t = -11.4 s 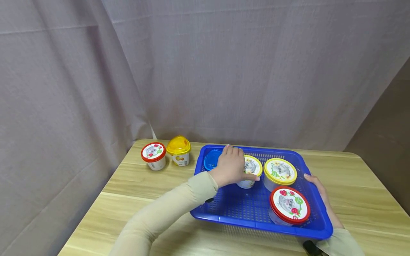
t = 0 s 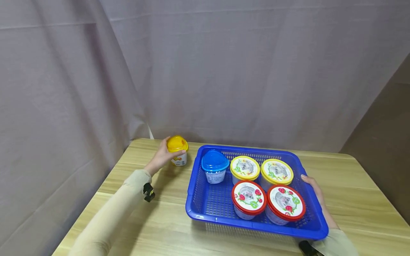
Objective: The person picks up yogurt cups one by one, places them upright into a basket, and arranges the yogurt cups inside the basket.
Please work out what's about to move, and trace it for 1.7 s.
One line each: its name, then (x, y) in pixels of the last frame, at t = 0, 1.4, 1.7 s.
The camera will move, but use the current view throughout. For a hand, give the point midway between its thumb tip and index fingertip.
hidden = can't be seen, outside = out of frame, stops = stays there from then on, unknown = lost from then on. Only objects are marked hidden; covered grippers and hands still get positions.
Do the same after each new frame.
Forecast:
yogurt cup with yellow domed lid: (177, 151) (173, 146) (171, 139)
left hand: (184, 143) (179, 139) (178, 133)

